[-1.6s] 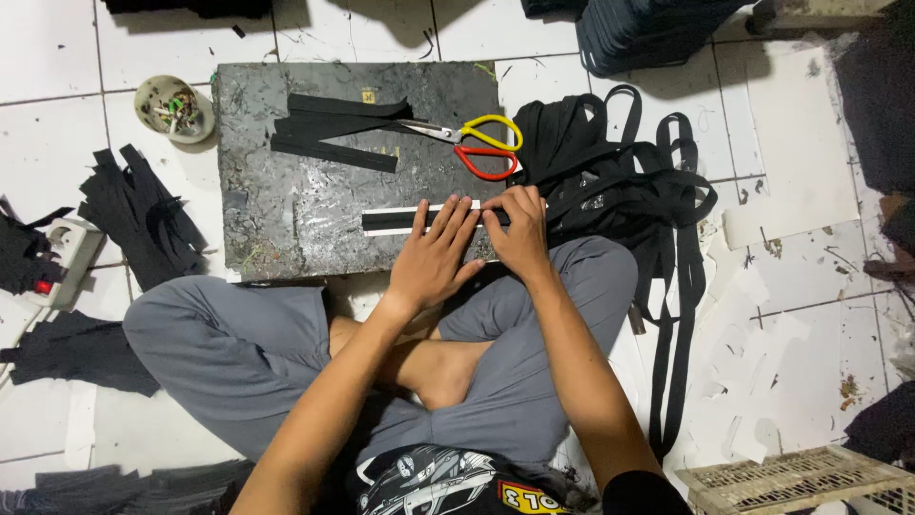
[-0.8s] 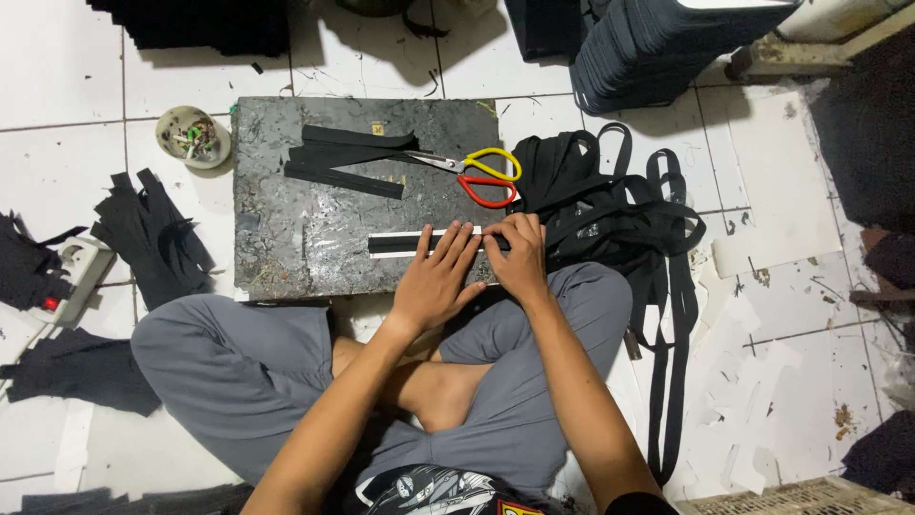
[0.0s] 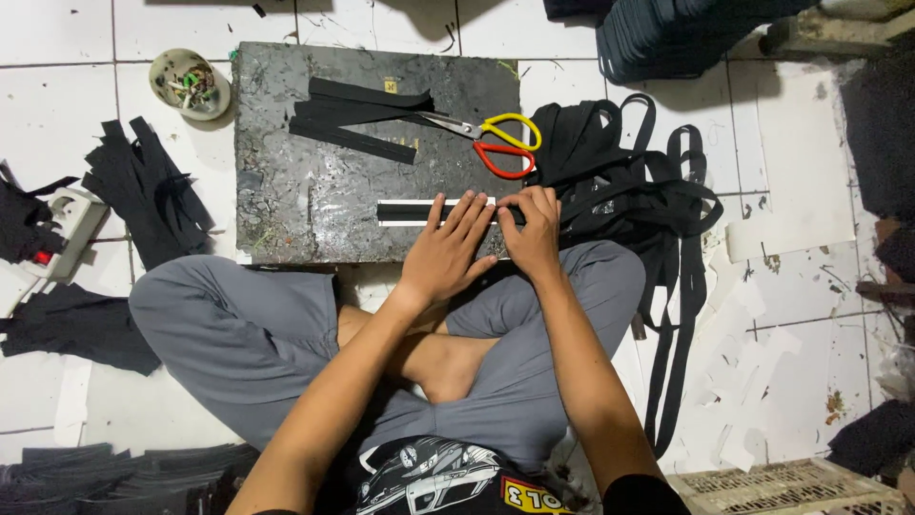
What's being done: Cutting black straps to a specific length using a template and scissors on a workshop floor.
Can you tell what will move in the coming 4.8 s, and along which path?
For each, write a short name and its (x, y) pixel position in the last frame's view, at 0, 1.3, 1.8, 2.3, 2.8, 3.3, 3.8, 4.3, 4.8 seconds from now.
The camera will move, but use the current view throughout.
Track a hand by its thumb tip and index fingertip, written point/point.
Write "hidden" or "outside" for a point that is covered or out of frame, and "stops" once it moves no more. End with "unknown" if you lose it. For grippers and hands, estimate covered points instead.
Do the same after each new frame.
scissors with red and yellow handles: (479, 133) (479, 133) (479, 133) (487, 147) (524, 247) (505, 274) (502, 277) (436, 273) (416, 258)
long black strap: (566, 210) (566, 211) (575, 215) (532, 219) (535, 218) (536, 217) (534, 220) (523, 205) (519, 205)
left hand: (498, 261)/(494, 206) (497, 261)/(492, 208) (497, 265)/(492, 211) (496, 266)/(489, 210) (496, 267)/(485, 215) (495, 271)/(485, 214) (489, 266)/(482, 206) (410, 215)/(406, 224) (395, 219)/(398, 226)
right hand: (501, 211)/(501, 207) (506, 205)/(500, 200) (508, 174)/(510, 160) (509, 183)/(492, 138) (513, 247)/(511, 256) (492, 280)/(494, 295) (492, 277)/(494, 289) (426, 281)/(424, 286) (407, 264)/(405, 273)

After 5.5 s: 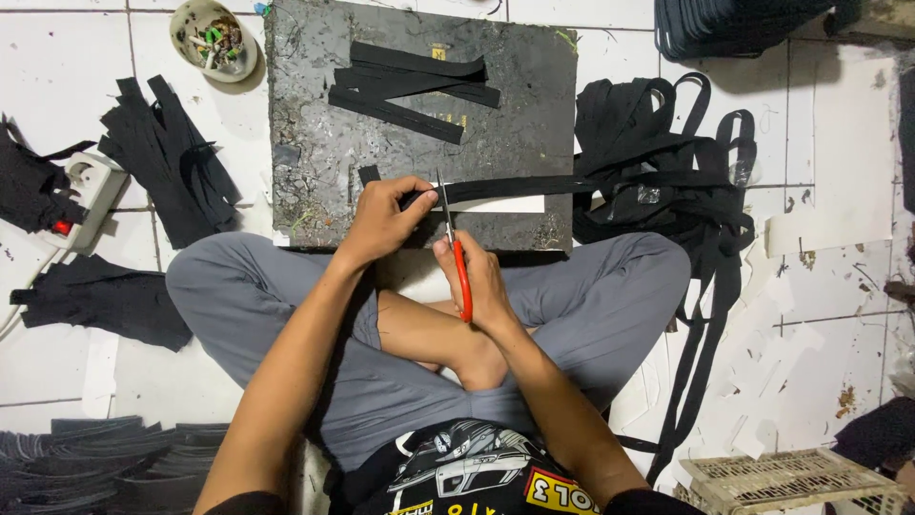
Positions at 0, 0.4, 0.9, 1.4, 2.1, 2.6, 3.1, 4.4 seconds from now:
scissors with red and yellow handles: (452, 237) (468, 242) (532, 145) (533, 130) stops
long black strap: (563, 185) (568, 181) (568, 181) (596, 193) (587, 201) (587, 203) (564, 206) (583, 204)
short black strap piece: hidden (398, 177) (442, 142) (477, 161) stops
left hand: (430, 199)/(433, 200) (416, 166)/(419, 169) (463, 151)/(466, 121) (478, 223)/(481, 191) (504, 249)/(499, 201) (509, 253)/(504, 202) (500, 253)/(497, 202) (445, 193)/(431, 199)
right hand: (441, 242)/(439, 253) (456, 253)/(455, 258) (531, 175)/(537, 137) (524, 193)/(513, 180) (512, 231)/(519, 199) (511, 243)/(527, 210) (569, 223)/(576, 184) (618, 201)/(623, 170)

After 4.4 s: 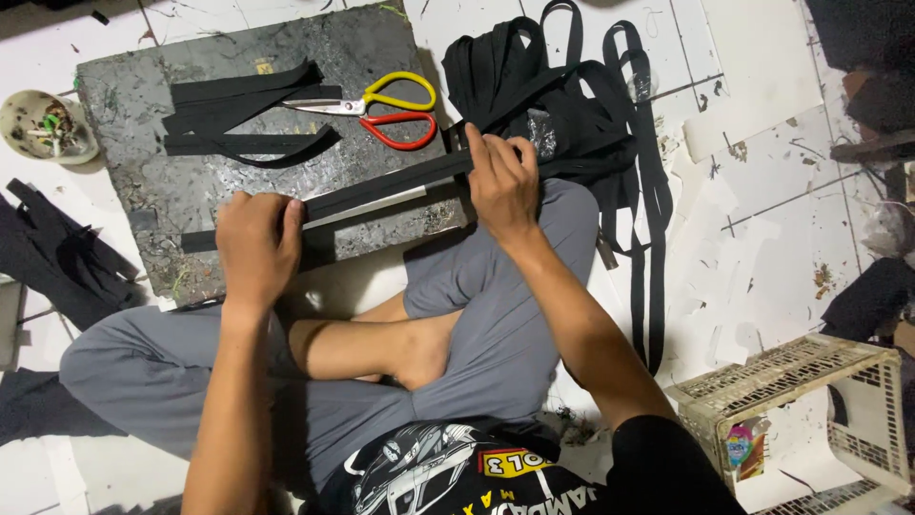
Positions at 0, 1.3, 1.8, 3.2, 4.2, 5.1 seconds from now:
long black strap: (436, 169) (517, 148) (542, 150) (454, 176) (458, 190) (448, 169)
left hand: (299, 202)/(291, 212) (331, 174)/(320, 177) (343, 173)/(332, 178) (348, 195)/(330, 200) (378, 239)/(352, 203) (380, 245)/(352, 200)
right hand: (481, 152)/(466, 121) (731, 71)/(754, 51) (726, 89)/(750, 91) (549, 141)/(547, 122) (393, 228)/(386, 189) (390, 228)/(398, 184)

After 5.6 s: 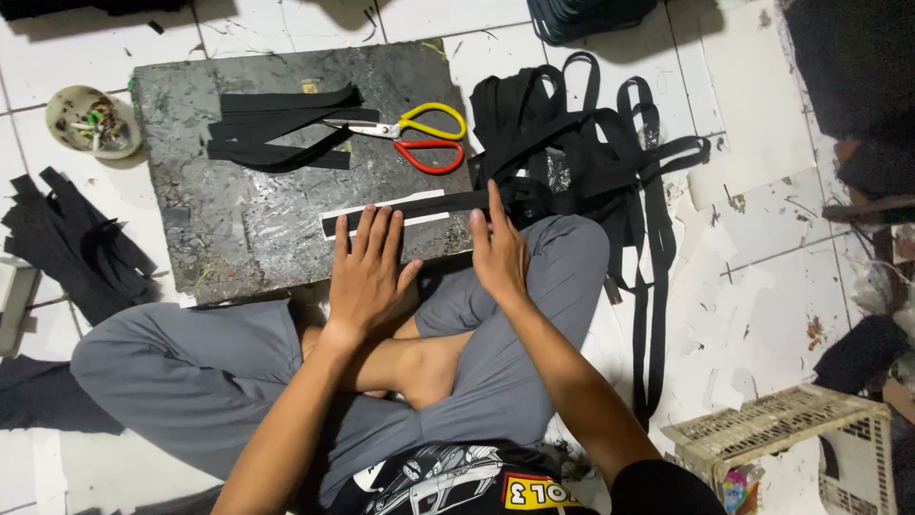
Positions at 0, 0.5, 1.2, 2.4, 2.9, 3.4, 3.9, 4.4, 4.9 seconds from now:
scissors with red and yellow handles: (397, 132) (397, 132) (397, 132) (413, 140) (468, 259) (467, 267) (464, 263) (458, 259) (412, 272)
left hand: (422, 258)/(399, 211) (420, 260)/(399, 211) (422, 259)/(398, 211) (448, 258)/(434, 204) (450, 258)/(436, 206) (450, 260)/(436, 205) (448, 258)/(435, 204) (445, 257)/(432, 203) (373, 207)/(379, 196)
right hand: (475, 219)/(489, 186) (570, 151)/(601, 134) (451, 234)/(446, 198) (442, 160)/(405, 115) (464, 266)/(463, 271) (455, 274)/(458, 284) (452, 271)/(455, 280) (446, 268)/(454, 275) (402, 283)/(404, 282)

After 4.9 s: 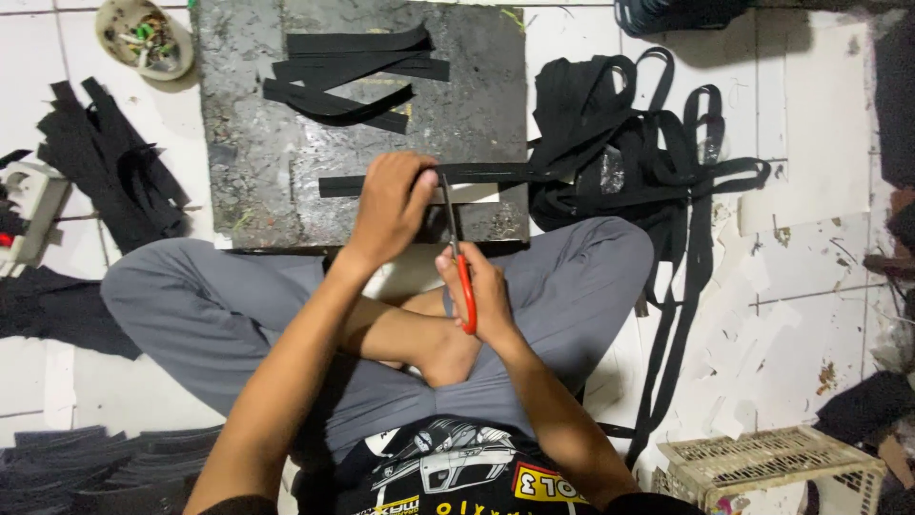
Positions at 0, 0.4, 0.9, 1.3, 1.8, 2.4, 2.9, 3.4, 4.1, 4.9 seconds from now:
scissors with red and yellow handles: (457, 250) (412, 228) (406, 221) (406, 219) (437, 244) (498, 237) (516, 230) (516, 254) (511, 254) (508, 247)
short black strap piece: hidden hidden hidden hidden (303, 163) (342, 120) stops
left hand: (431, 177)/(437, 166) (380, 158)/(381, 167) (377, 165)/(375, 175) (375, 161)/(376, 176) (382, 137)/(377, 139) (467, 212)/(463, 167) (463, 187)/(466, 156) (435, 196)/(456, 156) (483, 238)/(468, 181) (482, 238)/(477, 185)
right hand: (444, 259)/(444, 258) (402, 236)/(400, 240) (395, 227)/(397, 235) (396, 222)/(400, 243) (430, 247)/(426, 263) (494, 236)/(480, 251) (508, 229)/(496, 242) (505, 259)/(499, 268) (499, 258)/(496, 272) (495, 254)/(494, 262)

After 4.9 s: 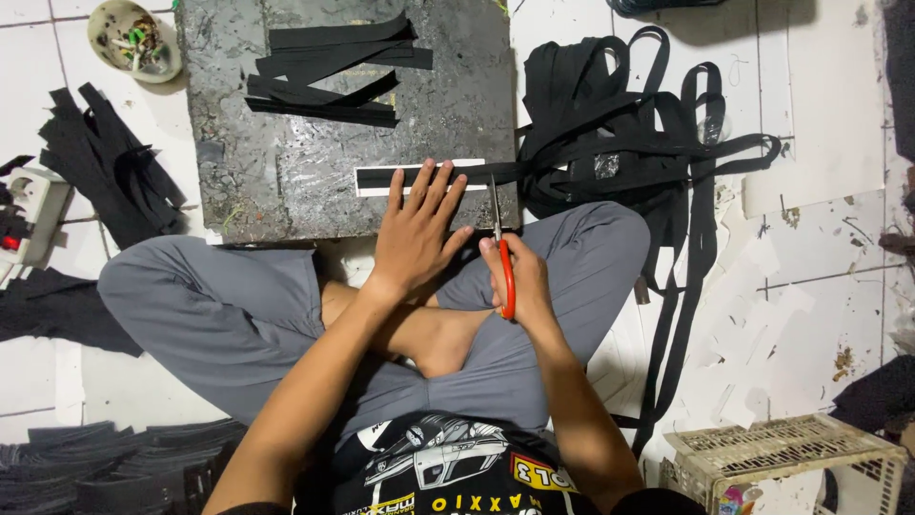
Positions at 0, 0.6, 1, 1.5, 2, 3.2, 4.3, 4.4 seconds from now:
scissors with red and yellow handles: (499, 236) (498, 238) (499, 237) (497, 236) (497, 235) (396, 215) (496, 232) (503, 225)
long black strap: (518, 170) (516, 171) (517, 170) (516, 170) (516, 169) (495, 145) (513, 150) (516, 150)
short black strap piece: hidden hidden hidden hidden hidden (288, 192) (321, 124) (321, 124)
left hand: (473, 228)/(465, 175) (474, 226)/(459, 171) (473, 227)/(460, 171) (473, 226)/(462, 171) (473, 226)/(460, 170) (355, 160)/(356, 168) (455, 204)/(445, 156) (452, 204)/(442, 157)
right hand: (486, 244)/(487, 253) (484, 246)/(485, 251) (485, 244)/(486, 251) (482, 245)/(485, 250) (484, 244)/(486, 251) (385, 222)/(387, 232) (496, 227)/(483, 243) (505, 219)/(493, 239)

